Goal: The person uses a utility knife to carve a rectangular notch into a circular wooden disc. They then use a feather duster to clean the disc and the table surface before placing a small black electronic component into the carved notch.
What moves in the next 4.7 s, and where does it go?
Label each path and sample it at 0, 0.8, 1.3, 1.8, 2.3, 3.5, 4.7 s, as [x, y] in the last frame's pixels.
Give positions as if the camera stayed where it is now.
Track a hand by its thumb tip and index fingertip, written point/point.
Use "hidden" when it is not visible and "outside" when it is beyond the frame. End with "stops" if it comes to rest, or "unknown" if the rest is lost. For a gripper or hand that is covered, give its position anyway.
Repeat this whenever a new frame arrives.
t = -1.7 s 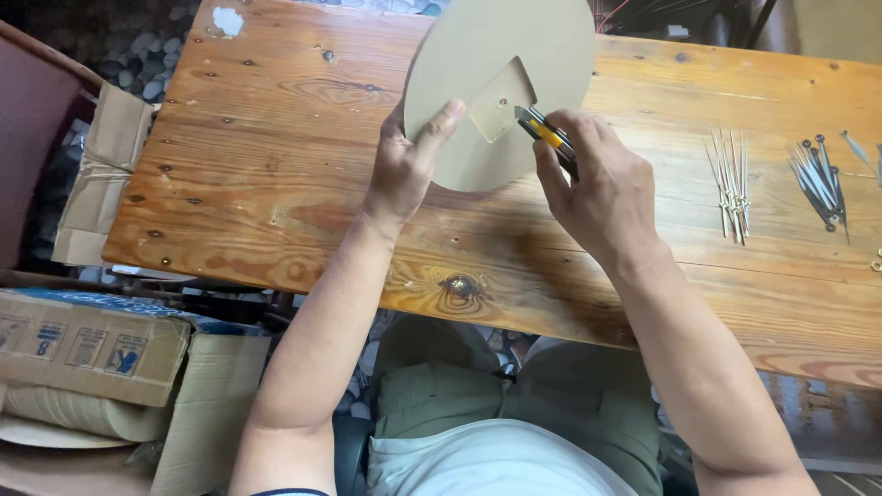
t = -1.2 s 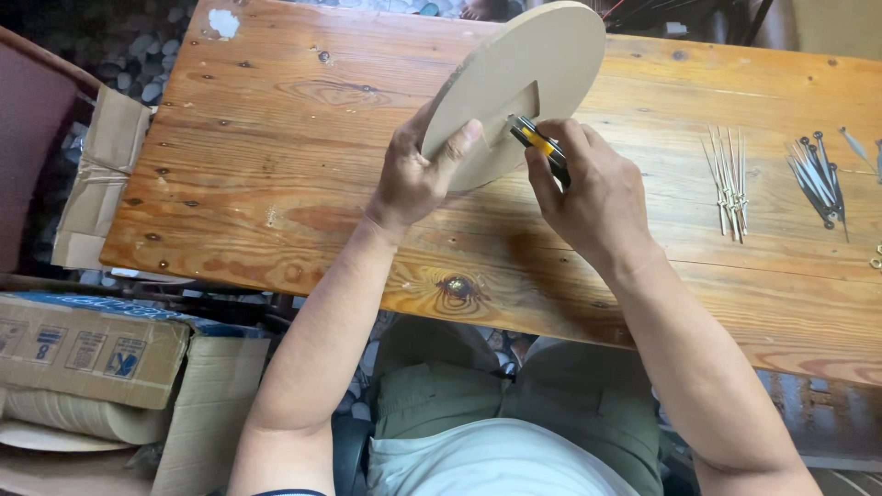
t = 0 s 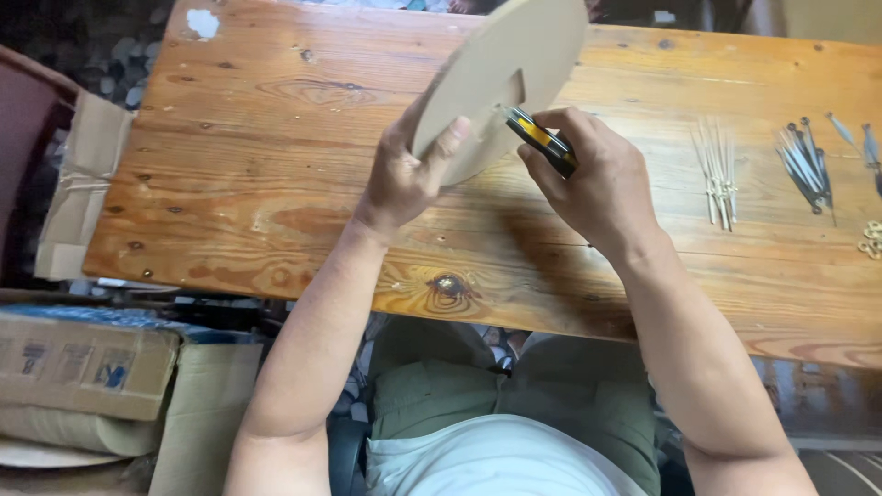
round wooden disc: [499, 85] [470, 82] [471, 78] [462, 87] [485, 74] [517, 94] [519, 91]
black and yellow utility knife: [544, 142] outside outside hidden hidden hidden hidden
left hand: [462, 122]/[464, 73] [442, 114]/[433, 82] [441, 100]/[430, 87] [398, 84]/[401, 69] [421, 98]/[422, 110] [472, 148]/[479, 122] [466, 139]/[472, 117]
right hand: [526, 149]/[537, 117] outside outside [827, 183]/[848, 145] [558, 118]/[559, 85] [549, 144]/[581, 94] [526, 153]/[510, 146]

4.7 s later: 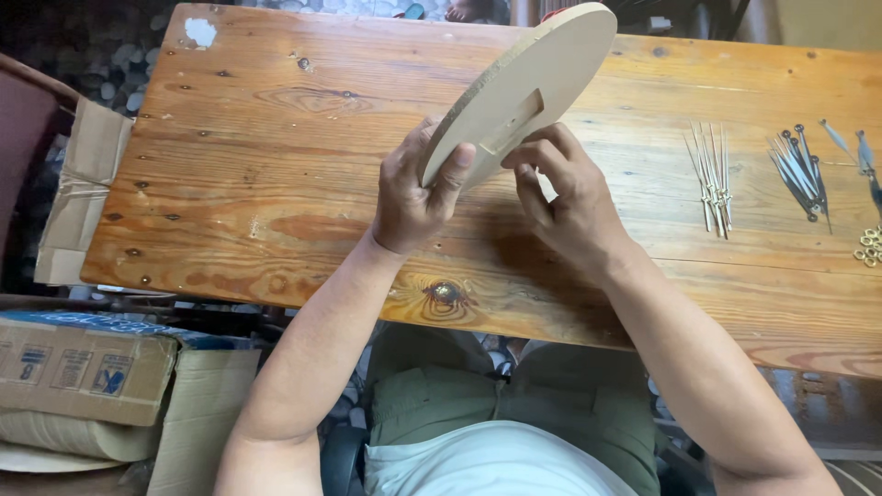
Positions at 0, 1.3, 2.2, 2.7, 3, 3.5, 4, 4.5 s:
round wooden disc: [518, 96] [478, 89] [483, 87] [489, 95] [492, 97] [496, 96] [494, 97] [488, 95]
black and yellow utility knife: hidden outside [742, 225] [565, 166] [551, 136] [546, 137] [525, 163] [521, 152]
left hand: [466, 144]/[471, 122] [433, 125]/[418, 103] [442, 115]/[442, 93] [450, 131]/[449, 106] [456, 134]/[455, 110] [458, 134]/[458, 112] [458, 135]/[456, 115] [454, 127]/[453, 106]
right hand: [526, 157]/[509, 151] outside unknown

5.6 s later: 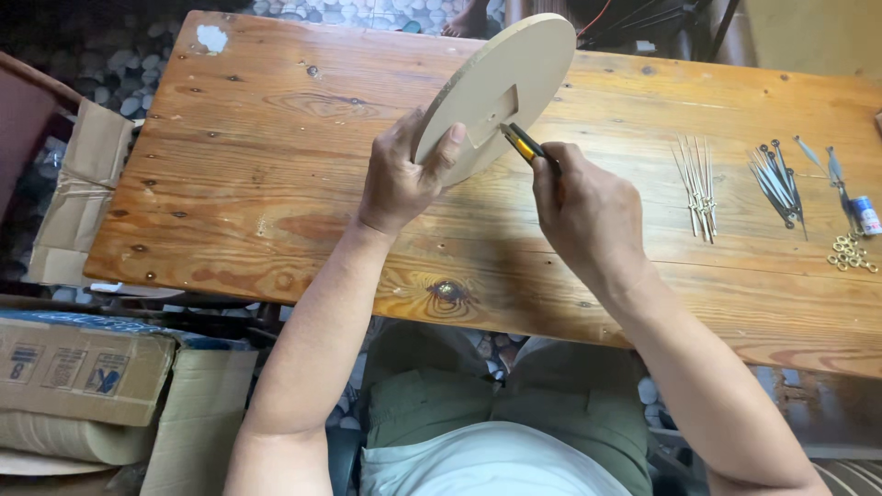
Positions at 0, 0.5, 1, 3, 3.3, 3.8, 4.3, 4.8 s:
round wooden disc: [493, 99] [492, 98] [490, 95] [428, 96] [439, 92] [329, 49] [273, 56] [434, 146]
black and yellow utility knife: [536, 153] [543, 141] [511, 168] hidden hidden hidden hidden hidden
black feather duster: hidden hidden hidden outside [466, 153] [652, 105] [616, 79] [607, 87]
left hand: [458, 131]/[456, 102] [458, 128]/[455, 97] [458, 123]/[456, 103] [362, 88]/[375, 72] [357, 90]/[377, 74] [291, 83]/[278, 64] [234, 88]/[215, 54] [400, 171]/[434, 166]
right hand: [542, 164]/[544, 155] [548, 151]/[546, 130] [523, 186]/[522, 152] [846, 233]/[857, 165] [599, 262]/[577, 203] [699, 208]/[687, 158] [692, 163]/[667, 112] [695, 174]/[677, 126]

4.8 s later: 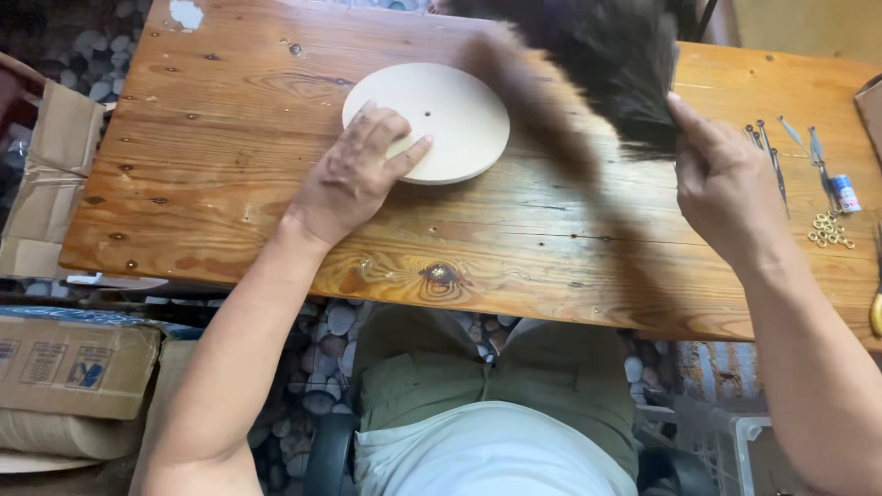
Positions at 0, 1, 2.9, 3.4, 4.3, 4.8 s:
round wooden disc: [426, 121] [428, 124] [395, 60] [392, 56] [508, 93] [555, 64]
black feather duster: [606, 52] [637, 59] outside outside hidden hidden
left hand: [391, 147]/[426, 141] [409, 170]/[415, 114] [358, 128]/[373, 98] [369, 126]/[376, 98] [445, 158]/[487, 147] [526, 86]/outside
right hand: [688, 148]/[670, 99] [696, 173]/[691, 117] outside unknown

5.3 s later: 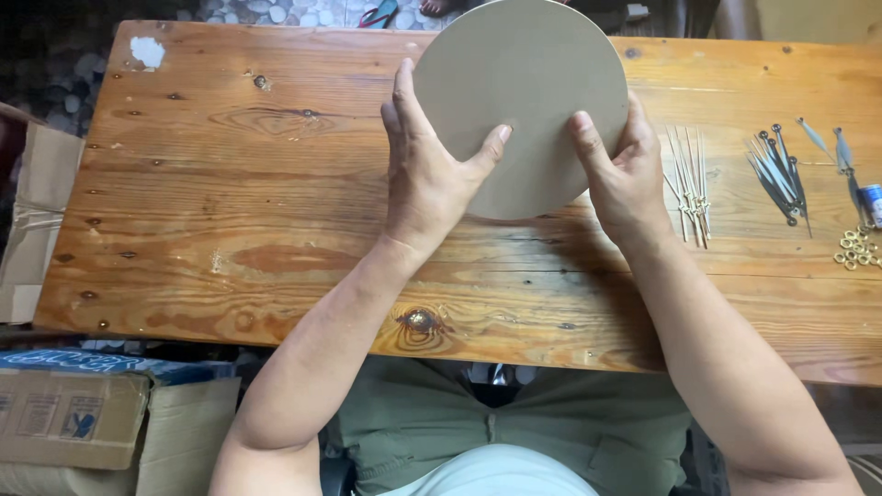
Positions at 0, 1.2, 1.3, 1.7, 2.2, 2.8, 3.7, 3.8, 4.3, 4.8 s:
round wooden disc: [520, 107] [547, 132] [548, 134] [553, 138] [538, 144] [553, 156] [562, 123] [553, 127] [543, 133] [532, 137]
left hand: [507, 134]/[402, 61] [517, 171]/[529, 157] [520, 170]/[531, 156] [518, 168]/[541, 142] [477, 193]/[479, 69] [484, 143]/[496, 130] [525, 157]/[446, 55] [521, 149]/[432, 54] [525, 156]/[413, 56] [529, 153]/[409, 57]
right hand: [578, 117]/[587, 89] [613, 113]/[620, 92] [615, 112]/[621, 92] [617, 112]/[620, 92] [602, 119]/[588, 114] [617, 124]/[599, 115] [630, 115]/[653, 65] [618, 121]/[645, 72] [604, 131]/[636, 83] [591, 129]/[618, 83]

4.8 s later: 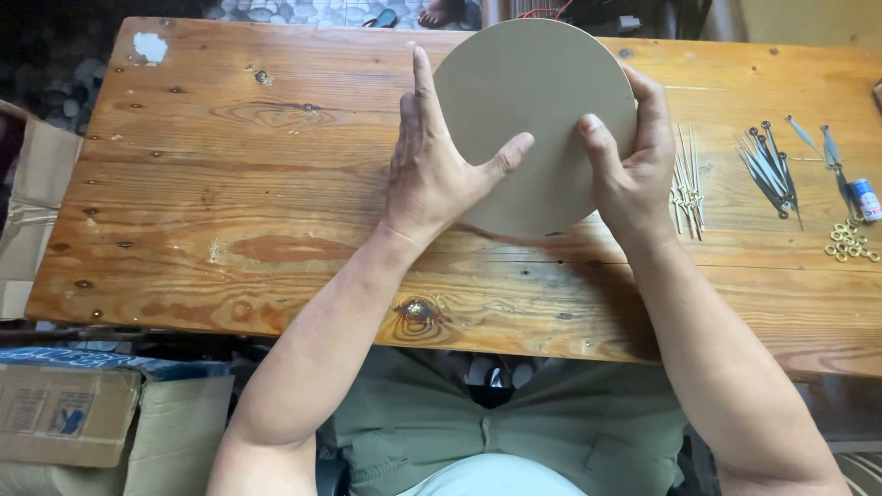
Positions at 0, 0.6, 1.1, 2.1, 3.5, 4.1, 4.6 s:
round wooden disc: [531, 128] [529, 136] [509, 162] [504, 181] [476, 233] hidden hidden
open cardboard box of black components: [32, 218] [32, 218] [32, 218] [32, 218] [32, 218] [32, 218] [28, 279]
left hand: [528, 145]/[410, 49] [458, 89]/[434, 70] [396, 163]/[404, 144] [419, 228]/[373, 171] [298, 271]/[292, 285] [145, 299]/[158, 306] [181, 312]/[197, 315]
right hand: [588, 119]/[614, 75] [596, 114]/[602, 81] [565, 133]/[564, 92] [578, 147]/[574, 141] [495, 253]/[470, 247] [21, 237]/[17, 239] [30, 213]/[39, 213]

